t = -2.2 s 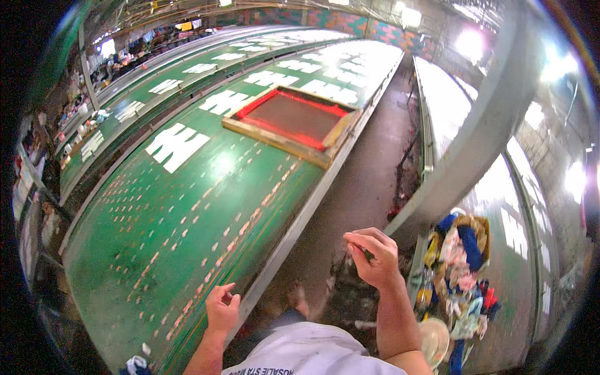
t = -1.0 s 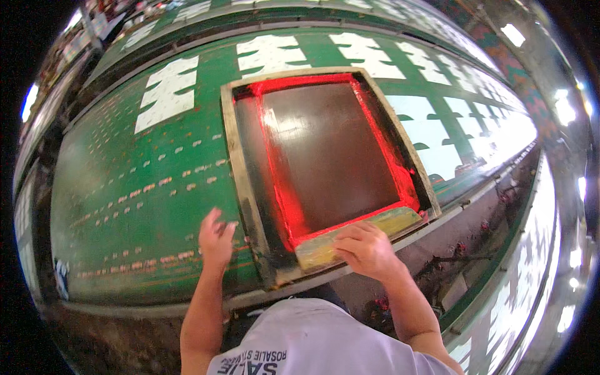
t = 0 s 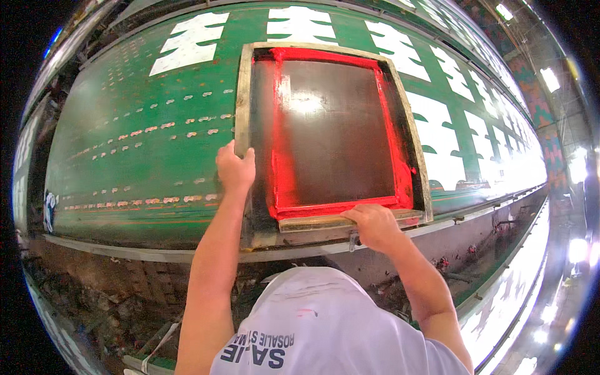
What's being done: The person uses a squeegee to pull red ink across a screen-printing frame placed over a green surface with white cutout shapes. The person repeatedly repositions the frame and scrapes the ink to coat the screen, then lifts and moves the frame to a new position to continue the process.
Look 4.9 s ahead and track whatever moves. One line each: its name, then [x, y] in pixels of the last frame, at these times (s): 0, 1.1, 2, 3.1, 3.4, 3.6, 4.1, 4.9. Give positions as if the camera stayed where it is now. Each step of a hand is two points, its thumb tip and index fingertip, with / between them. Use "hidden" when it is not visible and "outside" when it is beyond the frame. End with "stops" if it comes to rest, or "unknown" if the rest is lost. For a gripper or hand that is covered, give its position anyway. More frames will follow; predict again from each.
wooden screen-printing frame with red ink: [333, 136] [327, 114] [332, 129] [351, 132] [337, 126] [333, 129] [351, 122] [424, 131]
yellowish wooden squeegee: [349, 220] [330, 58] [340, 113] [340, 216] [338, 220] [341, 223] [352, 221] [436, 209]
left hand: [250, 149]/[232, 142] [235, 152]/[227, 149] [243, 149]/[224, 143] [236, 140]/[215, 148] [234, 144]/[213, 150] [239, 152]/[217, 155] [237, 148]/[225, 151] [366, 147]/[352, 147]
right hand: [358, 224]/[346, 214] [336, 61]/[324, 56] [347, 115]/[341, 112] [405, 190]/[409, 177] [406, 168]/[415, 150] [409, 164]/[417, 145] [422, 156]/[425, 139] [469, 165]/[471, 152]

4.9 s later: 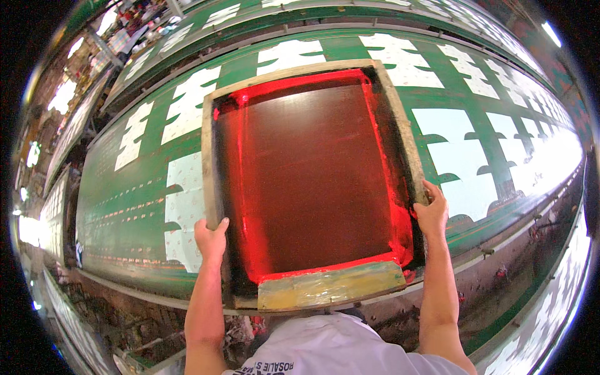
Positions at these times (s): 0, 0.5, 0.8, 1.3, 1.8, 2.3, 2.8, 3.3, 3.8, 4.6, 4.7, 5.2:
wooden screen-printing frame with red ink: [314, 178] [327, 180] [326, 180] [321, 184] [319, 185] [321, 181] [319, 176] [328, 185] [331, 190] [342, 182] [340, 180] [337, 179]
yellowish wooden squeegee: [331, 286] [349, 281] [350, 280] [352, 272] [342, 254] [325, 128] [318, 95] [330, 144] [351, 252] [345, 277] [345, 278] [348, 282]
left hand: [226, 220]/[212, 223] [244, 218]/[228, 220] [253, 216]/[234, 218] [249, 206]/[235, 203] [245, 209]/[235, 204] [238, 216]/[233, 214] [236, 220]/[232, 218] [245, 214]/[232, 213] [249, 207]/[234, 208] [237, 205]/[224, 217] [236, 207]/[222, 217] [242, 219]/[221, 217]
right hand: [419, 206]/[424, 181] [429, 209]/[435, 186] [372, 291]/[358, 283] [365, 277]/[351, 269] [354, 260]/[336, 248] [328, 131]/[315, 124] [322, 95]/[315, 93] [333, 147]/[328, 144] [353, 258]/[345, 251] [425, 231]/[431, 213] [429, 220]/[437, 199] [428, 207]/[435, 182]

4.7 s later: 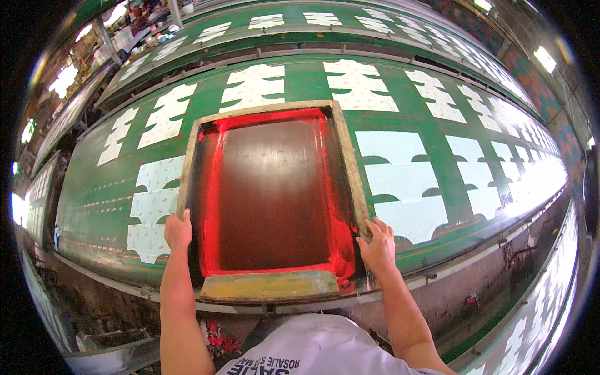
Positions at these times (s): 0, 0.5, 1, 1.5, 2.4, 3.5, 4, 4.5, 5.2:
wooden screen-printing frame with red ink: [272, 195] [271, 194] [318, 183] [389, 179] [390, 184] [397, 184] [394, 181] [389, 176] [396, 186]
yellowish wooden squeegee: [270, 286] [271, 290] [321, 281] [404, 267] [421, 260] [413, 225] [389, 139] [382, 112] [409, 185]
left hand: [187, 211]/[176, 219] [191, 222]/[176, 219] [217, 213]/[207, 215] [299, 209]/[283, 211] [328, 209]/[307, 209] [331, 196]/[316, 196] [326, 202]/[315, 201] [320, 208]/[311, 208] [328, 198]/[313, 198]
right hand: [360, 240]/[369, 219] [360, 226]/[370, 202] [405, 208]/[411, 185] [457, 208]/[460, 189] [438, 273]/[430, 262] [418, 238]/[407, 221] [390, 142]/[383, 136] [387, 115]/[377, 110] [411, 189]/[403, 185]

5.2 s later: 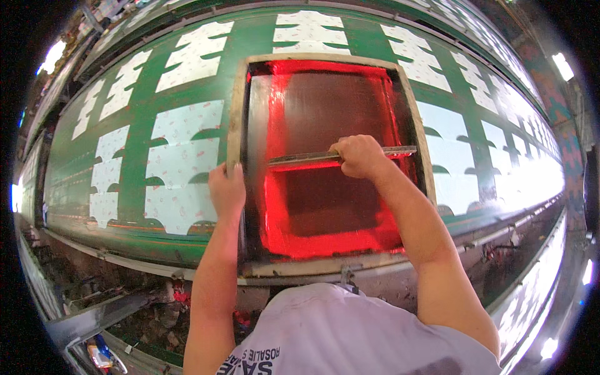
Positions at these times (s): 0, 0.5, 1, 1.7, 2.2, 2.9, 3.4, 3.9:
wooden screen-printing frame with red ink: [328, 155] [335, 161] [333, 153] [336, 152] [377, 144] [448, 151] [452, 154] [446, 155]
yellowish wooden squeegee: [342, 156] [348, 242] [348, 252] [346, 253] [388, 244] [463, 231] [466, 229] [460, 222]
left hand: [238, 165]/[227, 165] [245, 165]/[226, 165] [235, 163]/[215, 170] [230, 178]/[211, 176] [251, 167]/[239, 171] [377, 169]/[363, 171] [383, 170]/[368, 171] [394, 163]/[375, 162]
right hand: [344, 162]/[336, 155] [346, 253]/[339, 238] [392, 239]/[395, 222] [418, 195]/[427, 174] [447, 183]/[452, 164] [488, 189]/[491, 173] [490, 194]/[494, 180] [467, 229]/[461, 220]

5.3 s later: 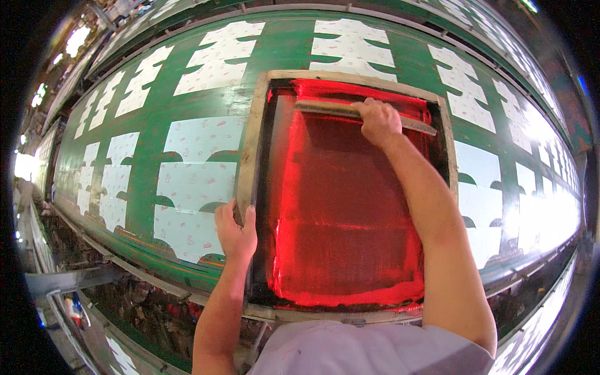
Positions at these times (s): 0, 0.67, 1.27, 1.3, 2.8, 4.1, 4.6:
wooden screen-printing frame with red ink: [349, 189] [352, 190] [354, 209] [353, 211] [363, 196] [478, 203] [460, 195]
yellowish wooden squeegee: [366, 114] [368, 111] [360, 274] [359, 281] [348, 304] [467, 287] [473, 284]
left hand: [250, 210]/[235, 199] [248, 209]/[236, 202] [257, 203]/[237, 193] [257, 203]/[238, 193] [245, 206]/[226, 205] [405, 217]/[390, 220] [402, 215]/[387, 215]
right hand: [366, 117]/[355, 107] [369, 117]/[362, 111] [363, 279]/[352, 266] [362, 288]/[351, 275] [440, 251]/[449, 233] [508, 242]/[511, 232] [477, 294]/[475, 286]

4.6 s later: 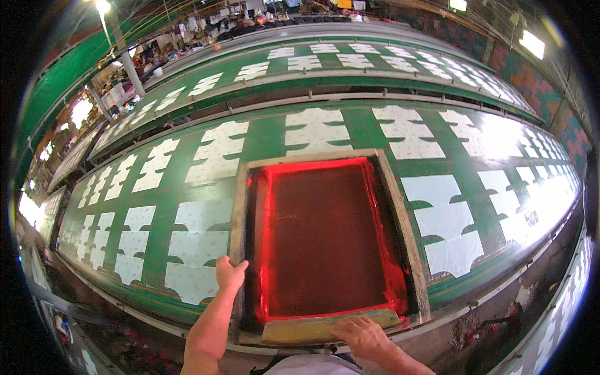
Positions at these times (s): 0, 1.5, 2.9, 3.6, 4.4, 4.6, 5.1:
wooden screen-printing frame with red ink: [323, 239] [313, 242] [318, 249] [327, 244] [324, 243] [328, 242] [371, 230]
yellowish wooden squeegee: [330, 327] [322, 211] [329, 270] [329, 327] [328, 332] [329, 333] [375, 322]
left hand: [246, 263]/[230, 263] [242, 260]/[232, 256] [241, 253]/[233, 251] [242, 251]/[229, 254] [237, 260]/[224, 261] [236, 262]/[223, 263] [265, 252]/[253, 256]
right hand: [345, 339]/[332, 329] [328, 216]/[315, 207] [333, 274]/[325, 268] [320, 349]/[325, 326] [407, 274]/[417, 252] [409, 273]/[415, 252] [447, 254]/[450, 234]

